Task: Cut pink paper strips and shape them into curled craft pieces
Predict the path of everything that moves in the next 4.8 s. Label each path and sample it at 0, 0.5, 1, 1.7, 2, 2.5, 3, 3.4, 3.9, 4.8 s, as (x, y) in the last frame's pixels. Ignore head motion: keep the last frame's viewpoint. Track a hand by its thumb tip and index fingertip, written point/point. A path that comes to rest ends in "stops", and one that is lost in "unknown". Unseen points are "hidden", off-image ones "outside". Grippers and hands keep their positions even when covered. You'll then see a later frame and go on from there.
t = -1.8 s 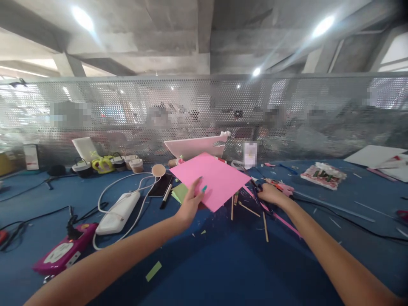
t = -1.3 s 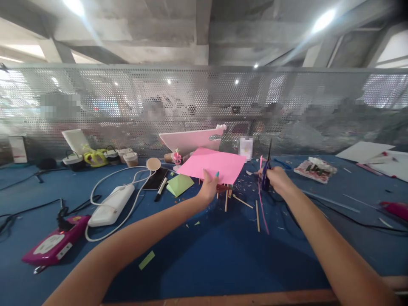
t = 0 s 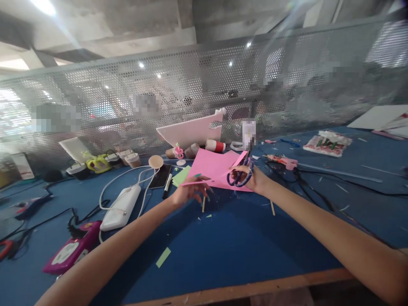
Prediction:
blue-handled scissors: (244, 167) (239, 171) (222, 180) stops
pink paper strip: (214, 178) (198, 181) (192, 180) (181, 181) (179, 187) (204, 181) (227, 189) (225, 182) (228, 186) (209, 188)
left hand: (199, 176)/(209, 181) (204, 187)/(205, 176) (198, 185)/(197, 172) (200, 188)/(193, 187) (202, 189)/(202, 187) (194, 189)/(202, 183) (197, 187)/(190, 171) (194, 184)/(184, 168) (197, 183)/(193, 171) (204, 196)/(201, 183)
right hand: (232, 168)/(233, 169) (232, 173)/(237, 174) (229, 183)/(231, 179) (206, 191)/(215, 196) (212, 181)/(220, 186) (202, 210)/(206, 183) (210, 183)/(211, 187) (215, 178)/(215, 183) (213, 181)/(213, 185) (214, 180)/(217, 185)

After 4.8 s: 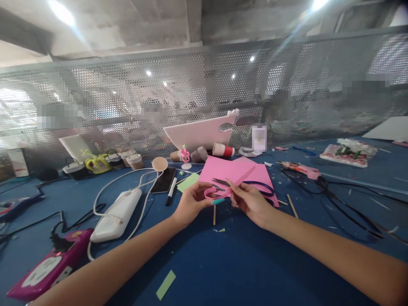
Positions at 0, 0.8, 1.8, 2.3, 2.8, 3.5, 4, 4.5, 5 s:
pink paper strip: (223, 194) (223, 191) (225, 189) (225, 187) (220, 177) (214, 172) (196, 149) (199, 153) (204, 252)
left hand: (218, 203)/(213, 188) (217, 201)/(210, 192) (215, 197)/(218, 192) (216, 200)/(222, 191) (216, 199)/(218, 199) (210, 177)/(228, 185) (227, 194)/(228, 192) (224, 200)/(221, 191) (217, 198)/(216, 187)
right hand: (229, 184)/(232, 191) (233, 180)/(233, 186) (211, 203)/(206, 203) (215, 197)/(212, 200) (213, 202)/(214, 203) (223, 189)/(222, 197) (217, 199)/(221, 207) (227, 185)/(213, 203) (233, 181)/(213, 202)

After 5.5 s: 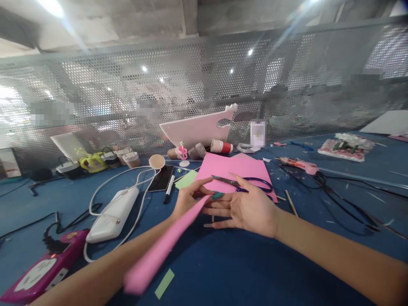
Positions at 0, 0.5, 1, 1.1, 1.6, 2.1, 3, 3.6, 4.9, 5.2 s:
pink paper strip: (169, 241) (200, 250) (212, 252) (214, 253) (223, 248) (208, 172) (206, 151) (208, 148) (179, 130) (172, 119)
left hand: (213, 198)/(213, 180) (211, 196)/(213, 181) (207, 198)/(216, 185) (207, 199)/(217, 186) (215, 210)/(221, 180) (199, 141)/(191, 129) (198, 151)/(203, 155) (199, 155)/(203, 159) (211, 140)/(210, 144) (200, 140)/(199, 151)
right hand: (230, 176)/(206, 197) (231, 177)/(210, 194) (232, 176)/(213, 193) (234, 175)/(213, 193) (232, 172)/(222, 181) (213, 137)/(214, 132) (208, 138)/(205, 134) (212, 137)/(208, 136) (201, 141)/(208, 145) (194, 144)/(201, 151)

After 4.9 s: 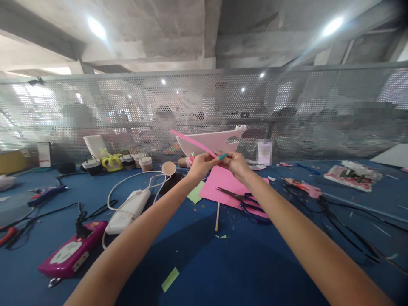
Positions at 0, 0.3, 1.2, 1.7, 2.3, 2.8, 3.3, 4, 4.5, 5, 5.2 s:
pink paper strip: (196, 144) (192, 134) (214, 137) (220, 201) (216, 167) (215, 158) (211, 165) (201, 139) (204, 145) (214, 160) (222, 169)
left hand: (223, 155)/(221, 158) (213, 153)/(211, 163) (213, 160)/(212, 166) (209, 168)/(215, 167) (207, 170)/(212, 167) (215, 165)/(212, 169) (204, 160)/(209, 161) (201, 140)/(205, 145) (209, 149)/(211, 150) (213, 159)/(217, 157) (216, 164)/(219, 163)
right hand: (214, 154)/(219, 158) (208, 156)/(213, 163) (226, 146)/(211, 164) (222, 147)/(214, 162) (213, 156)/(214, 158) (215, 153)/(216, 154) (211, 161)/(207, 165) (211, 161)/(210, 160) (214, 158)/(208, 160) (232, 139)/(216, 152) (228, 141)/(214, 154)

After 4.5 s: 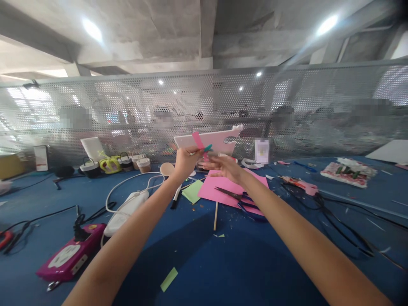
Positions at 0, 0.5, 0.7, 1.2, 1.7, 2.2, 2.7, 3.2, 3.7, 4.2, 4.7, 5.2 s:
pink paper strip: (201, 145) (211, 160) (219, 169) (196, 145) (192, 143) (213, 154) (215, 158) (217, 157) (206, 157) (207, 158) (202, 146) (211, 157)
left hand: (206, 149)/(208, 150) (210, 160)/(214, 157) (213, 164)/(216, 163) (202, 143)/(204, 144) (198, 141)/(200, 143) (213, 157)/(215, 159) (212, 166)/(215, 165) (215, 164)/(213, 150) (200, 153)/(205, 154) (203, 155)/(210, 155) (204, 144)/(205, 146) (208, 151)/(210, 150)
right hand: (211, 158)/(205, 160) (228, 139)/(212, 152) (225, 141)/(211, 154) (212, 152)/(200, 156) (219, 151)/(197, 166) (231, 141)/(214, 154) (215, 151)/(214, 152) (217, 147)/(217, 149) (215, 148)/(210, 161) (206, 166)/(208, 166) (206, 163)/(208, 162) (215, 155)/(213, 155)

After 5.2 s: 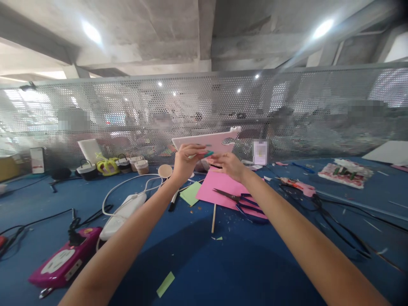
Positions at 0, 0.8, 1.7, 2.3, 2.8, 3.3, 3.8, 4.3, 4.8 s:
pink paper strip: (209, 159) (215, 161) (219, 159) (205, 161) (204, 165) (210, 170) (213, 166) (213, 158) (213, 155)
left hand: (205, 153)/(208, 153) (211, 167)/(212, 167) (194, 152)/(202, 156) (203, 152)/(199, 161) (200, 155)/(198, 161) (204, 162)/(208, 160) (206, 168)/(213, 166) (216, 161)/(205, 166) (218, 159)/(213, 166)
right hand: (213, 157)/(211, 158) (212, 151)/(213, 152) (222, 146)/(224, 150) (211, 159)/(214, 160) (213, 152)/(207, 160) (213, 144)/(205, 158) (206, 152)/(207, 161) (209, 148)/(207, 146) (207, 147)/(207, 148)

